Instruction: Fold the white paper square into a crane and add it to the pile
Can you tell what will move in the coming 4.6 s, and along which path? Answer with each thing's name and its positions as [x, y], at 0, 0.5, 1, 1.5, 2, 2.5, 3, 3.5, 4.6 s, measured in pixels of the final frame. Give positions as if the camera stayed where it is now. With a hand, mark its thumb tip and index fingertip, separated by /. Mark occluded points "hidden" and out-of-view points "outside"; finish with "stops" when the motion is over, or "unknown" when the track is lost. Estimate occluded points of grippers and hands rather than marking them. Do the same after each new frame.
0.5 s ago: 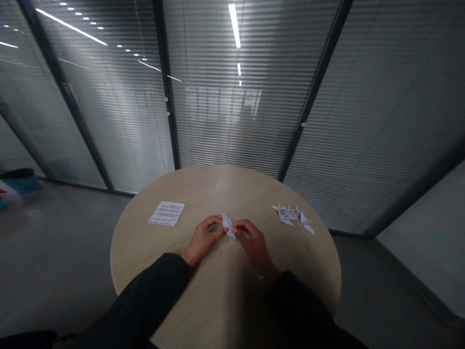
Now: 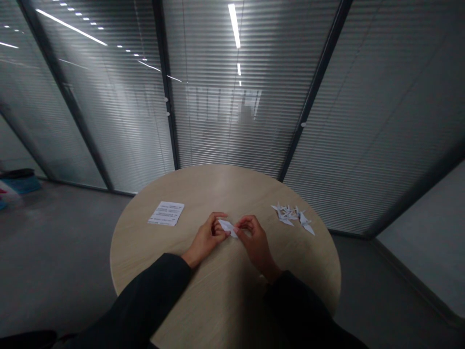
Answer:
left hand: [231, 233]/[228, 221] [228, 229]/[228, 228] [228, 230]/[227, 223] [226, 230]/[227, 226] [227, 228]/[227, 223] [224, 221]/[222, 212] [233, 232]/[228, 229] [231, 228]/[226, 228] [225, 219]/[224, 224]
right hand: [235, 227]/[240, 224] [236, 229]/[234, 229] [235, 229]/[230, 232] [231, 231]/[232, 234] [232, 230]/[232, 234] [234, 230]/[233, 232] [233, 227]/[233, 228] [234, 228]/[232, 231] [233, 234]/[224, 225]

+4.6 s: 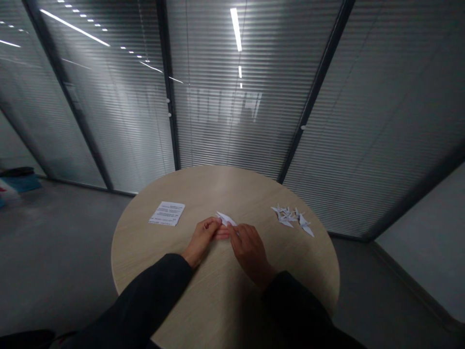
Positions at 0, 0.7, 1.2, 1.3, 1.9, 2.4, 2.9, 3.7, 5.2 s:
white folded origami paper: [227, 221] [231, 231] stops
left hand: [226, 220]/[225, 224] [232, 231]/[234, 231] [227, 228]/[233, 230] [227, 228]/[233, 229] [226, 228]/[233, 227] [228, 228]/[228, 231] [229, 228]/[227, 227] [226, 226]/[229, 220] [233, 230]/[229, 232]
right hand: [234, 235]/[224, 226] [232, 228]/[234, 221] [233, 228]/[234, 226] [233, 227]/[235, 227] [236, 227]/[237, 229] [234, 228]/[233, 226] [238, 226]/[236, 228] [231, 232]/[229, 238] [232, 233]/[233, 239]

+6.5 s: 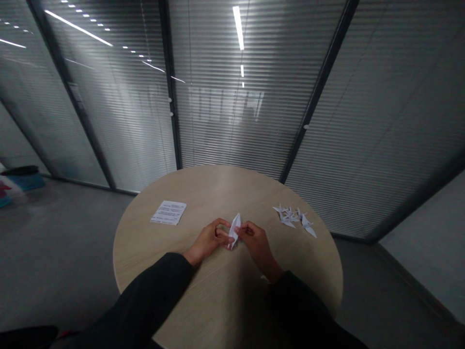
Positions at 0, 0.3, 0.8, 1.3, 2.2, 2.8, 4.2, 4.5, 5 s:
white folded origami paper: [235, 231] [235, 228] [239, 232] [240, 231] [234, 224] [231, 229] [231, 235] [230, 234] [226, 226]
left hand: [236, 241]/[230, 230] [239, 243]/[232, 238] [241, 247]/[240, 251] [242, 243]/[241, 251] [238, 235]/[238, 238] [236, 233]/[234, 236] [230, 238]/[234, 237] [227, 230]/[231, 235] [229, 226]/[229, 230]
right hand: [235, 227]/[238, 233] [232, 230]/[234, 231] [233, 232]/[236, 237] [233, 233]/[234, 236] [237, 228]/[240, 225] [238, 230]/[237, 226] [236, 236]/[231, 237] [239, 236]/[230, 238] [244, 229]/[235, 224]

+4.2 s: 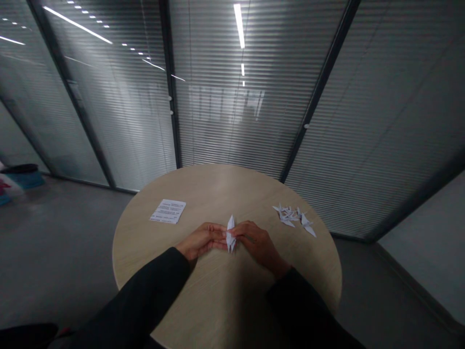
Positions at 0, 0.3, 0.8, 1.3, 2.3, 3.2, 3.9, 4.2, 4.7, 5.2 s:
white folded origami paper: [231, 234] [230, 233] [225, 224] [229, 228] [230, 229] [235, 230] [236, 235] [228, 238] [226, 237] [227, 231]
left hand: [230, 236]/[233, 235] [227, 229]/[231, 233] [228, 224]/[229, 229] [232, 228]/[233, 230] [231, 229]/[230, 217] [237, 238]/[231, 227] [229, 224]/[234, 236] [228, 227]/[231, 230] stops
right hand: [236, 235]/[230, 236] [238, 235]/[230, 237] [244, 227]/[235, 222] [234, 229]/[231, 225] [233, 229]/[230, 232] [233, 229]/[233, 235] [238, 231]/[230, 229] [229, 238]/[223, 237] [229, 239]/[223, 239] [228, 234]/[231, 237]

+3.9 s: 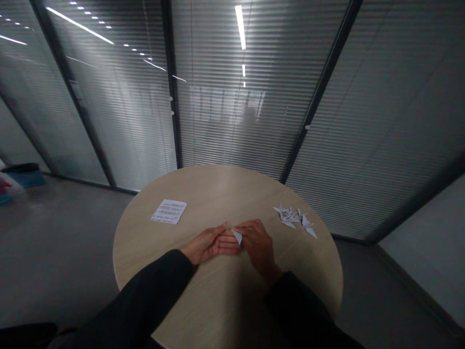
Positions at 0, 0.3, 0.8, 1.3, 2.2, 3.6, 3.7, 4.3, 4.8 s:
white folded origami paper: [237, 236] [229, 239] [227, 238] [229, 232] [230, 232] [231, 229] [233, 226] [229, 226] [228, 225]
left hand: [230, 225]/[235, 237] [229, 228]/[233, 231] [231, 229]/[231, 233] [232, 229]/[233, 232] [236, 230]/[233, 235] [232, 226]/[230, 224] [234, 230]/[232, 226] [235, 230]/[231, 230] [234, 228]/[228, 231]
right hand: [239, 231]/[232, 230] [231, 238]/[224, 238] [230, 240]/[224, 240] [229, 235]/[232, 237] [227, 238]/[236, 230] [236, 229]/[237, 241] [236, 228]/[238, 238] [238, 230]/[232, 223] [233, 233]/[229, 229]

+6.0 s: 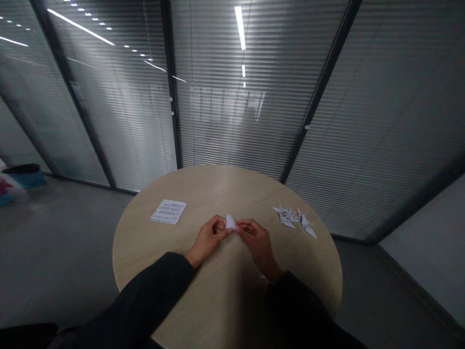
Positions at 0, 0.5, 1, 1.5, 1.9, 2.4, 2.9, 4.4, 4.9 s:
white folded origami paper: [231, 223] [230, 224] [231, 226] [231, 230] [231, 235] [231, 237] [230, 230] [231, 234] [231, 236]
left hand: [233, 229]/[227, 227] [234, 230]/[232, 224] [233, 229]/[231, 231] [236, 236]/[234, 233] [235, 238]/[237, 238] [237, 240]/[234, 243] [234, 237]/[235, 234] [232, 229]/[234, 228] [231, 228]/[230, 228]
right hand: [235, 227]/[237, 224] [233, 229]/[233, 224] [232, 229]/[234, 223] [233, 230]/[233, 230] [233, 230]/[232, 230] [232, 231]/[231, 233] [236, 230]/[235, 221] [236, 230]/[235, 231] [235, 230]/[234, 231]

